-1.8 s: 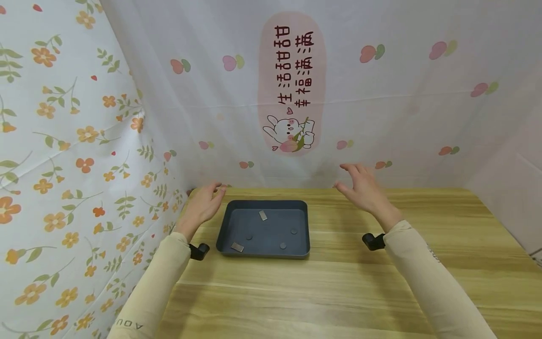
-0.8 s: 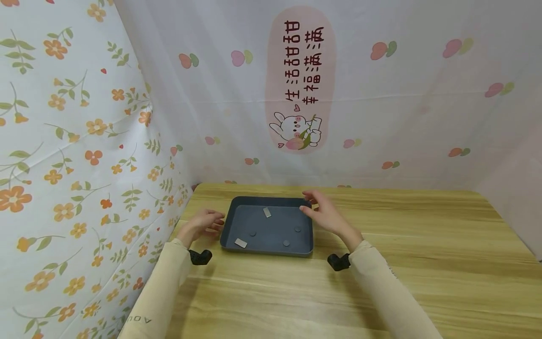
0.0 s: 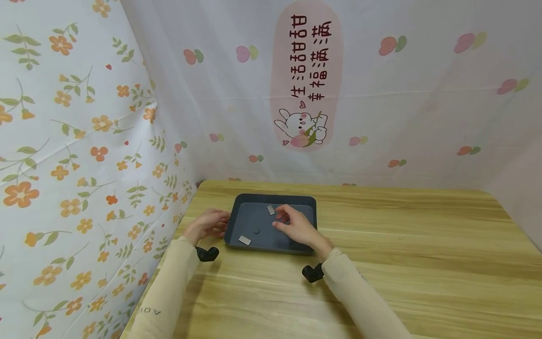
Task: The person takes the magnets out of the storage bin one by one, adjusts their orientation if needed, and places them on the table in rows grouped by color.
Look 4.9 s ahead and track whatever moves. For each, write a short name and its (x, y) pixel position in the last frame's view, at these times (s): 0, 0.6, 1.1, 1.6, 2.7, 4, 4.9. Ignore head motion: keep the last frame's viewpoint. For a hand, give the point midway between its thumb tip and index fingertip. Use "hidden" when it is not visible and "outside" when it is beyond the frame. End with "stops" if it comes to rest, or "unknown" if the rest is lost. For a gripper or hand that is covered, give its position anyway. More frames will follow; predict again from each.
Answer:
right hand: (276, 218) (262, 227) (256, 234) (252, 237) (249, 240) (248, 241) (253, 243)

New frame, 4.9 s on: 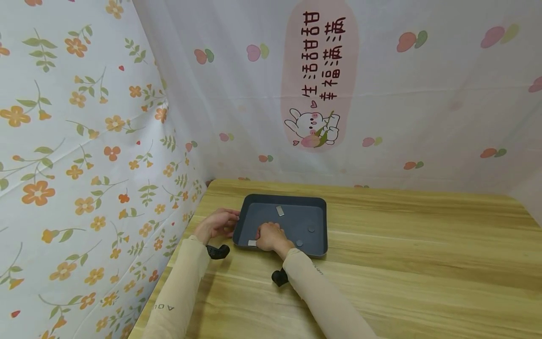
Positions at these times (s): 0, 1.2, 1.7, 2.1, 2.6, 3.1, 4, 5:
silver rectangular magnet: (253, 243) (252, 244) (251, 243) (252, 243) (255, 243) (258, 244) (266, 244) (279, 222)
right hand: (261, 244) (262, 246) (260, 246) (260, 247) (261, 247) (263, 247) (270, 248) (282, 227)

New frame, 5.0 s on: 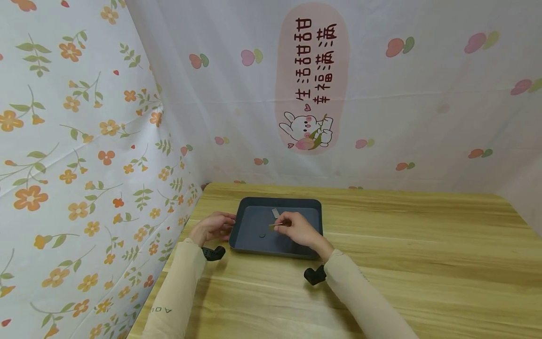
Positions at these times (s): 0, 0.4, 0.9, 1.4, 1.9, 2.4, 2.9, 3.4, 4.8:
silver rectangular magnet: (274, 224) (286, 214) (301, 204) (314, 201) (324, 201) (333, 205) (341, 205) (345, 209) (342, 215)
right hand: (277, 229) (287, 217) (303, 205) (314, 200) (324, 202) (332, 208) (340, 208) (345, 212) (343, 218)

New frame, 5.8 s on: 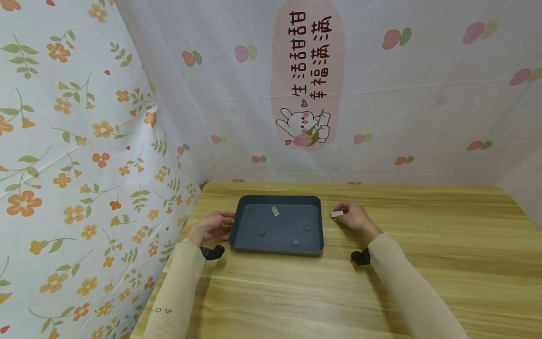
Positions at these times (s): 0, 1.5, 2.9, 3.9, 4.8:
right hand: (338, 215) (340, 216) (340, 216) (334, 203) (297, 201)

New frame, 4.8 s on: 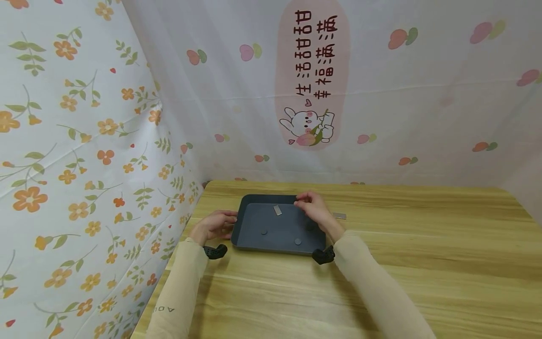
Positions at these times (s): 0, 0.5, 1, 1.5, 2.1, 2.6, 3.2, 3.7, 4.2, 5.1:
right hand: (299, 201) (292, 202) (284, 205) (282, 207) (279, 210) (277, 213) (281, 218) (281, 221) stops

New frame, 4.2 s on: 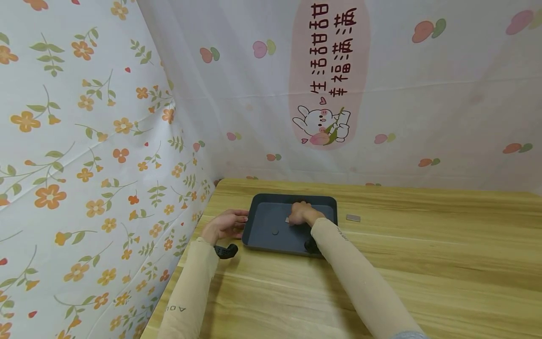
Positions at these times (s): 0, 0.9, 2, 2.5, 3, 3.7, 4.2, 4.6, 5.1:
silver rectangular magnet: (289, 220) (289, 220) (289, 221) (290, 220) (291, 220) (292, 216) (296, 210) (299, 207) (307, 203)
right hand: (293, 221) (294, 224) (297, 223) (296, 224) (297, 225) (297, 220) (299, 214) (301, 209) (309, 206)

